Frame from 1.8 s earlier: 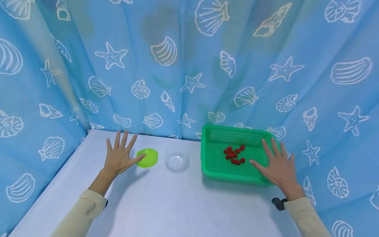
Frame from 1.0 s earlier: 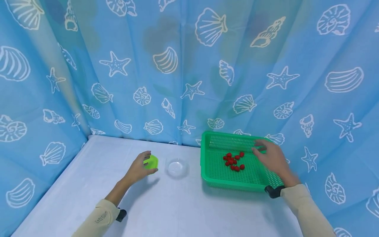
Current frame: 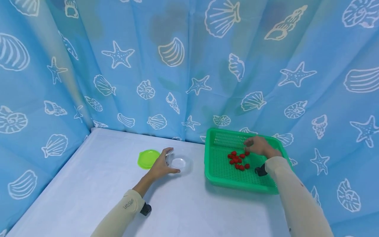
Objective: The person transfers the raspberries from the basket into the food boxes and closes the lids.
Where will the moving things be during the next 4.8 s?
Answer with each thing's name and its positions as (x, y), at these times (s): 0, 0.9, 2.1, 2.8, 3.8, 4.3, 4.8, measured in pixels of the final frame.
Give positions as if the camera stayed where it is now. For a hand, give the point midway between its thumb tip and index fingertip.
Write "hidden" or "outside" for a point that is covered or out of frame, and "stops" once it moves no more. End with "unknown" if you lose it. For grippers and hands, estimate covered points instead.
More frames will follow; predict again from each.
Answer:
red raspberry: (242, 156) (240, 157) (216, 139) (178, 150) (171, 163) (169, 169) (169, 169)
right hand: (245, 145) (241, 153) (216, 139) (180, 149) (172, 162) (173, 165) (195, 142)

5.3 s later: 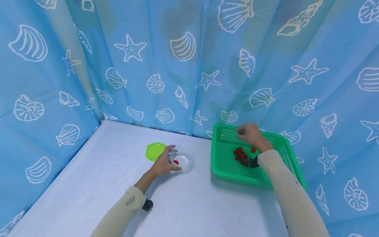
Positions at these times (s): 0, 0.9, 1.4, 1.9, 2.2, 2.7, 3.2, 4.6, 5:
red raspberry: (240, 149) (239, 148) (238, 141) (226, 133) (212, 131) (188, 137) (180, 152) (177, 158) (177, 158)
right hand: (238, 133) (238, 146) (237, 141) (225, 134) (212, 131) (189, 137) (182, 151) (202, 130) (232, 131)

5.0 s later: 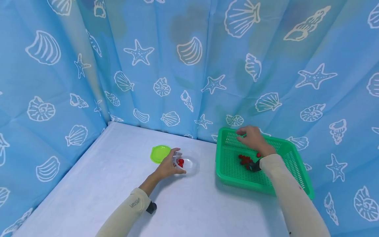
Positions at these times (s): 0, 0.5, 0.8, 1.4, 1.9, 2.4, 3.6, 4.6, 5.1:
red raspberry: (259, 155) (259, 155) (257, 154) (258, 153) (248, 140) (227, 139) (187, 160) (185, 165) (185, 165)
right hand: (237, 135) (255, 153) (256, 154) (257, 154) (247, 141) (226, 139) (188, 160) (206, 142) (241, 143)

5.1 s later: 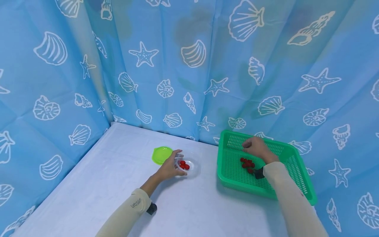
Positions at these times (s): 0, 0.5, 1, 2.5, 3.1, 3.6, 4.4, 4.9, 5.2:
red raspberry: (253, 165) (253, 165) (251, 162) (203, 151) (189, 163) (186, 164) stops
right hand: (243, 146) (252, 158) (250, 159) (204, 151) (190, 162) (187, 163) (217, 142) (242, 148) (246, 158)

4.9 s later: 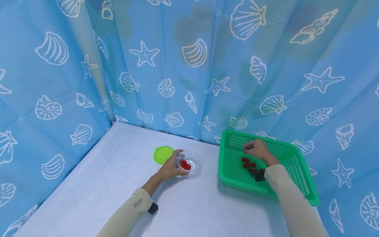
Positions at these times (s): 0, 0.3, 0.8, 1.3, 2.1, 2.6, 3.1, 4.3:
red raspberry: (249, 164) (249, 164) (249, 164) (248, 161) (237, 153) (219, 139) (195, 149) (190, 162)
right hand: (244, 148) (248, 157) (248, 160) (249, 159) (237, 150) (219, 140) (196, 151) (191, 159)

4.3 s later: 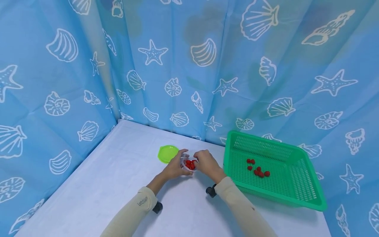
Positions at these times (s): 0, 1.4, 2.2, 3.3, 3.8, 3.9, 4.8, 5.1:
red raspberry: (253, 162) (253, 162) (253, 160) (227, 139) (203, 151) (200, 154) (195, 163) (195, 166)
right hand: (196, 159) (253, 155) (252, 159) (227, 139) (203, 151) (201, 154) (195, 162) (198, 160)

